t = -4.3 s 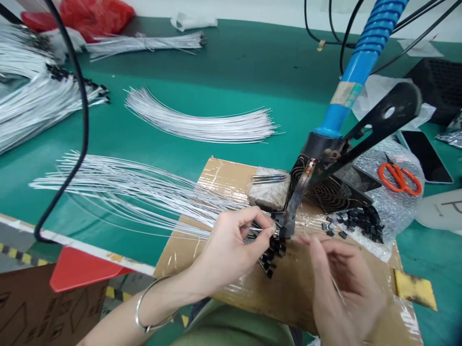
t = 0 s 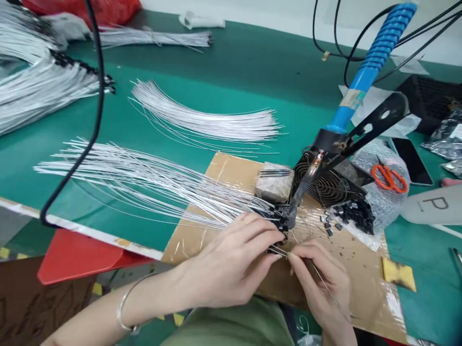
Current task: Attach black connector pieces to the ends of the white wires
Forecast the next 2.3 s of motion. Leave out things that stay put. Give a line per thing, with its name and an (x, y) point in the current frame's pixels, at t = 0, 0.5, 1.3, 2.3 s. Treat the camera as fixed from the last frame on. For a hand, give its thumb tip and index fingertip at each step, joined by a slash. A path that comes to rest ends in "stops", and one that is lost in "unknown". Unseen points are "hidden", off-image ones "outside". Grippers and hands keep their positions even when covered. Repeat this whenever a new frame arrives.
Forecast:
pair of white wires: (209, 211) (206, 203) stops
thin solder wire: (325, 284) (335, 265) (319, 267) (319, 259)
left hand: (271, 253)/(284, 245) (281, 239)/(273, 251) (282, 233)/(276, 244) (282, 237)/(272, 248)
right hand: (292, 254)/(289, 265) (311, 240)/(303, 249) (291, 236)/(283, 234) (287, 241)/(281, 244)

